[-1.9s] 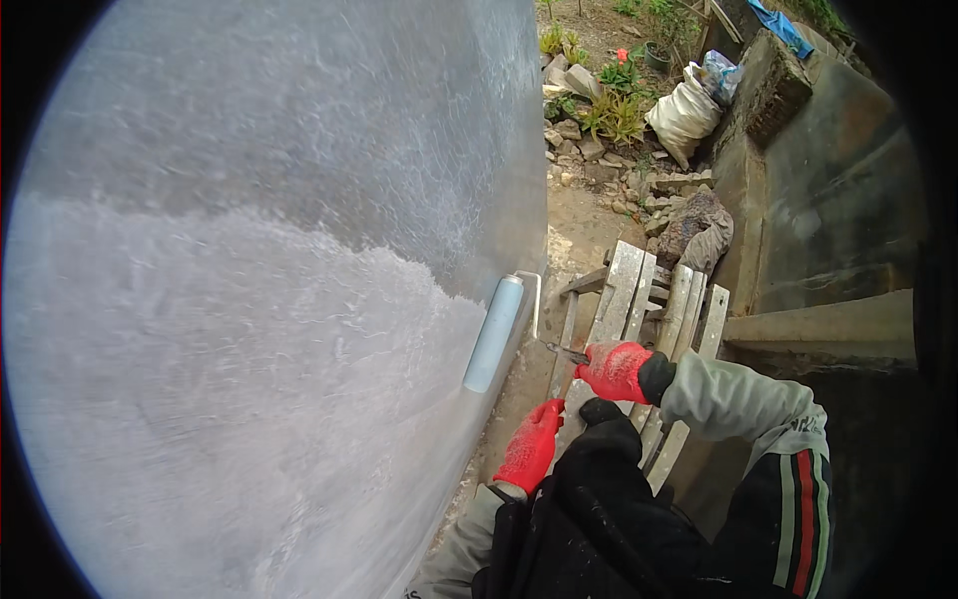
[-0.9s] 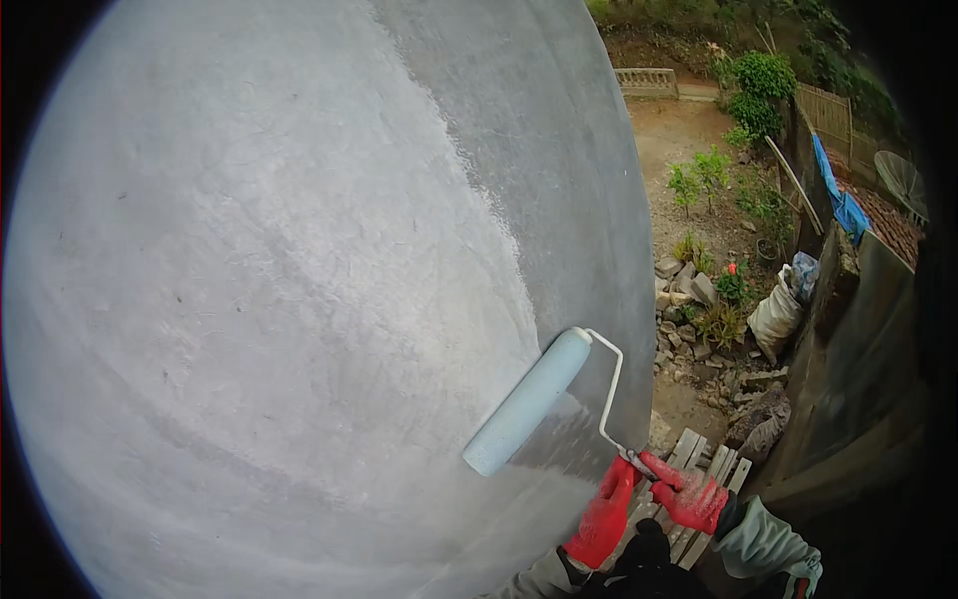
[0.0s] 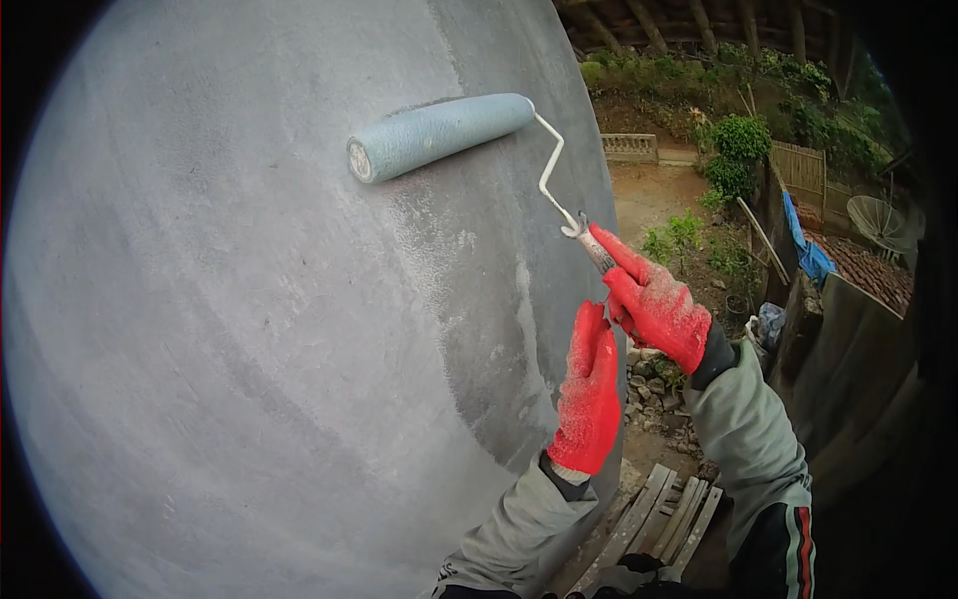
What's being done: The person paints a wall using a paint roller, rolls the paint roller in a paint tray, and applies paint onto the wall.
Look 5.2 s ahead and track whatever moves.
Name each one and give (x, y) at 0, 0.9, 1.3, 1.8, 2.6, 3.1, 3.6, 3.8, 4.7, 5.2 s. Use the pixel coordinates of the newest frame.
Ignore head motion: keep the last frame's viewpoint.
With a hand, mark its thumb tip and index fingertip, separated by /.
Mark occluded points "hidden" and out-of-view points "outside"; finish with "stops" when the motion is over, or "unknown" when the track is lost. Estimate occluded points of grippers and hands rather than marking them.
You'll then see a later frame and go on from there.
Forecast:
light blue paint roller: (443, 132) (454, 241) (495, 335) (432, 159) (519, 400) (489, 342) (502, 361) (469, 310) (388, 188) (428, 296)
left hand: (604, 342)/(587, 309) (589, 355)/(585, 338) (598, 407)/(600, 397) (563, 338)/(551, 318) (605, 456)/(610, 451) (593, 421)/(599, 413) (596, 440)/(600, 428) (595, 423)/(603, 420) (578, 397)/(570, 382) (595, 435)/(575, 431)
right hand: (615, 283)/(597, 241) (602, 373)/(587, 329) (611, 424)/(598, 388) (579, 321)/(562, 281) (622, 463)/(610, 438) (609, 431)/(597, 399) (611, 444)/(603, 412) (597, 418)/(589, 380) (549, 343)/(541, 289) (561, 411)/(555, 365)

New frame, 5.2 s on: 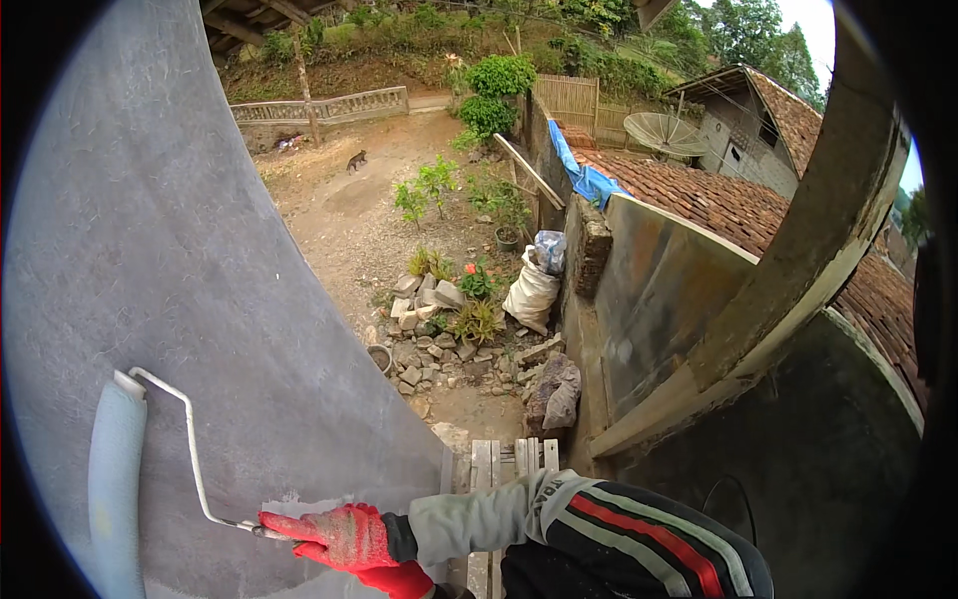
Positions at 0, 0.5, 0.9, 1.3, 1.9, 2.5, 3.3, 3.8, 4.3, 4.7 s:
light blue paint roller: (117, 487) (197, 503) hidden (229, 468) (181, 475) (340, 507) (338, 502) (312, 511) (377, 511) (372, 512)
left hand: (365, 541)/(344, 536) (387, 552)/(382, 535) (313, 562)/(317, 515) (399, 551)/(391, 530) (404, 538)/(397, 520) (425, 531)/(417, 520) (433, 531)/(423, 522) (438, 526)/(429, 518) (447, 526)/(446, 519) (446, 525)/(444, 517)
right hand: (309, 548)/(270, 508) (356, 553)/(323, 519) (155, 477)/(104, 402) (365, 527)/(341, 495) (359, 516)/(335, 487) (417, 520)/(403, 504) (418, 512)/(405, 496) (400, 518)/(379, 501) (443, 515)/(430, 504) (443, 513)/(429, 503)

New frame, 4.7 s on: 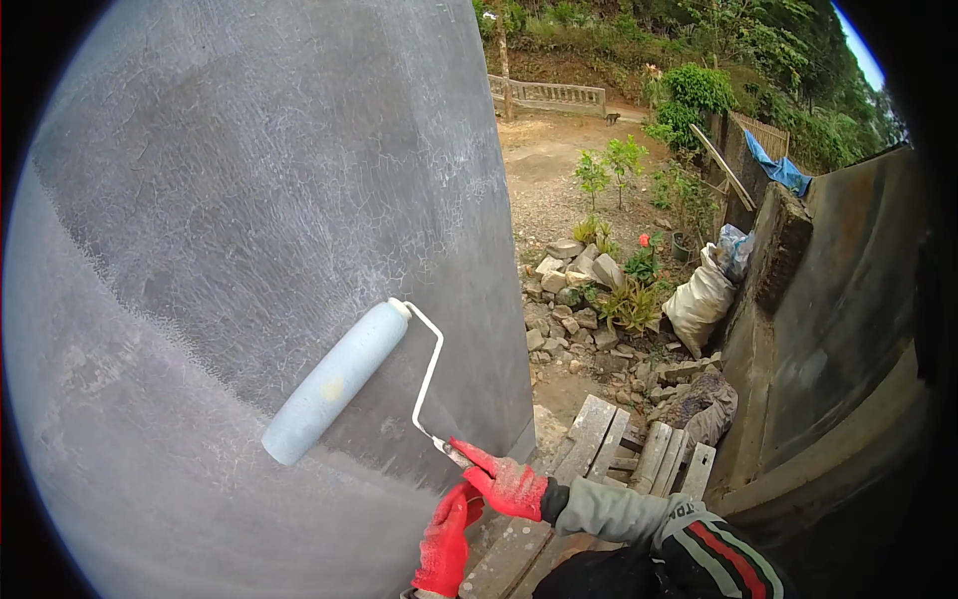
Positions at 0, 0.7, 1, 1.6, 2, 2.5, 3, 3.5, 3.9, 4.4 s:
light blue paint roller: (335, 380) (372, 424) (370, 423) (364, 426) (306, 365) (201, 238) (372, 418) (235, 277) (388, 419) (380, 414)
left hand: (458, 501)/(467, 485) (478, 519)/(485, 501) (483, 519)/(488, 500) (484, 531)/(481, 511) (467, 522)/(468, 502) (472, 524)/(480, 504) (487, 524)/(486, 507) (472, 524)/(465, 505) (477, 529)/(470, 513) (487, 526)/(477, 510)
right hand: (468, 472)/(455, 438) (482, 498)/(474, 472) (484, 496)/(473, 473) (472, 498)/(471, 485) (439, 466)/(437, 455) (363, 393)/(362, 394) (476, 491)/(473, 479) (416, 422)/(415, 425) (497, 489)/(501, 501) (497, 490)/(500, 503)

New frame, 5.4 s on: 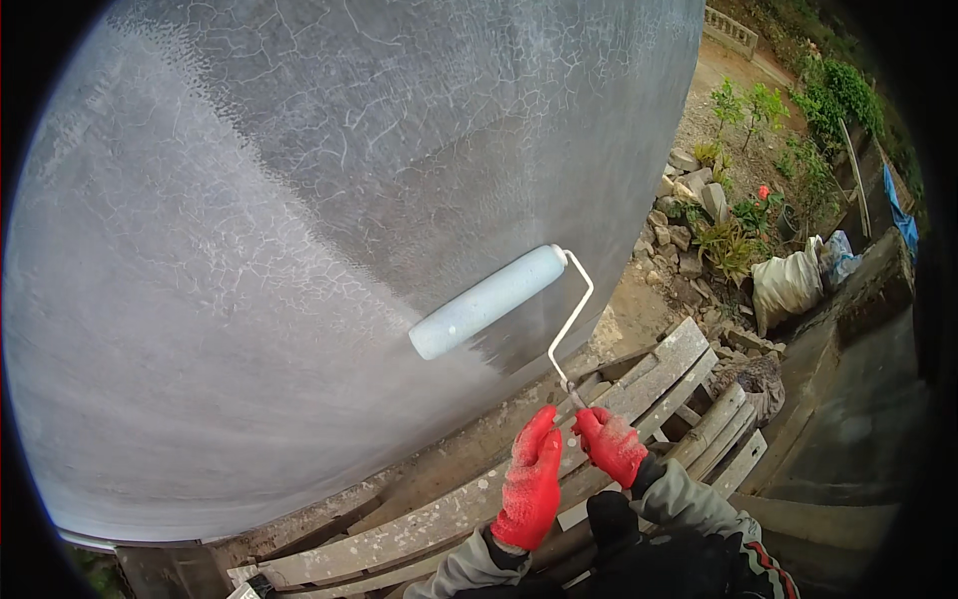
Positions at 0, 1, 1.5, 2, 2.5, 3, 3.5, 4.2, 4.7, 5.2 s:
light blue paint roller: (489, 301) (505, 340) (508, 327) (515, 346) (511, 313) (514, 361) (517, 341) (518, 368) (516, 360) (521, 374)
left hand: (556, 439)/(550, 414) (551, 446)/(546, 421) (547, 447)/(543, 424) (521, 454)/(518, 433) (493, 454)/(489, 433) (504, 444)/(503, 424) (484, 452)/(494, 437) (403, 499)/(413, 490) (414, 491)/(425, 483) (411, 492)/(425, 488)
right hand: (579, 412)/(575, 431) (576, 411)/(578, 434) (587, 406)/(589, 430) (566, 395)/(573, 417) (599, 407)/(600, 424) (539, 414)/(539, 403) (566, 396)/(568, 402) (522, 405)/(524, 399) (532, 407)/(537, 402) (512, 402)/(515, 399)

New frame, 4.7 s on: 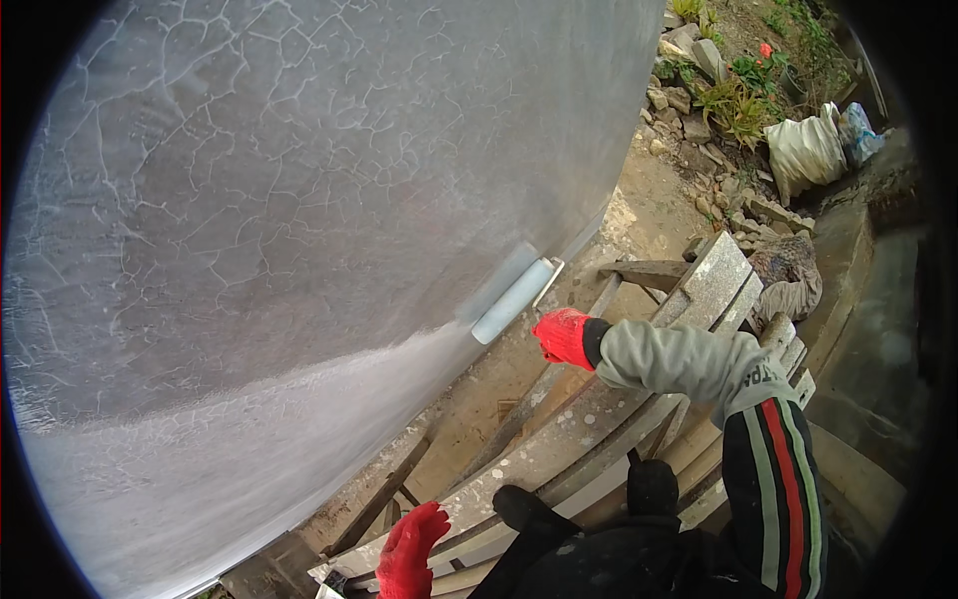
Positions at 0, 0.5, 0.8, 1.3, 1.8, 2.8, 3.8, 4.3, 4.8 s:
light blue paint roller: (513, 299) (530, 296) (541, 298) (539, 296) (540, 288) (400, 240) hidden hidden hidden
left hand: (412, 529)/(426, 507) (411, 526)/(430, 507) (414, 519)/(439, 503) (454, 538)/(441, 504) (451, 532)/(442, 505) (512, 514)/(545, 479) unknown
right hand: (544, 353)/(549, 344) (525, 330)/(528, 326) (528, 330)/(531, 329) (535, 333)/(539, 328) (539, 325)/(544, 323) (575, 545)/(571, 501) unknown

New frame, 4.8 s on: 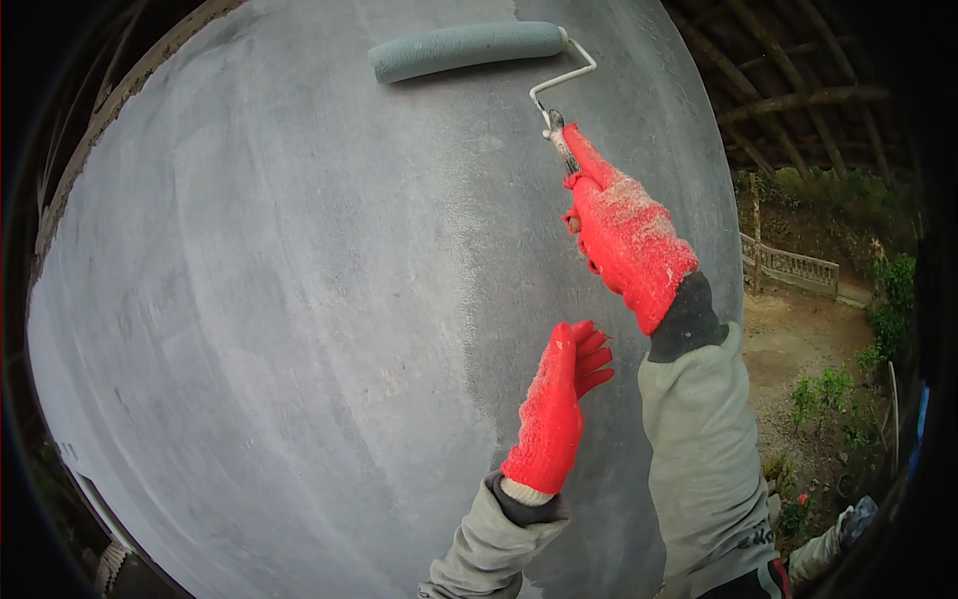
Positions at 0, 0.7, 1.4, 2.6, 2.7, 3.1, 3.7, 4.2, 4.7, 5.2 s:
light blue paint roller: (469, 48) (534, 239) (466, 53) (436, 18) outside (443, 40) (445, 15) outside (548, 13) hidden
left hand: (557, 332)/(589, 327) (600, 430)/(604, 404) (560, 457)/(582, 422) (488, 506)/(517, 472) (488, 514)/(517, 477) (491, 527)/(515, 489) (547, 493)/(567, 455) (591, 507)/(636, 471) (600, 500)/(635, 466) (631, 508)/(648, 471)
right hand: (586, 196)/(570, 148) (618, 437)/(626, 373) (599, 202)/(585, 158) (563, 86)/(557, 85) (524, 33)/(527, 47) (582, 125)/(584, 121) (563, 104)/(556, 97) (541, 100)/(549, 101) (592, 178)/(600, 160) (561, 171)/(567, 162)

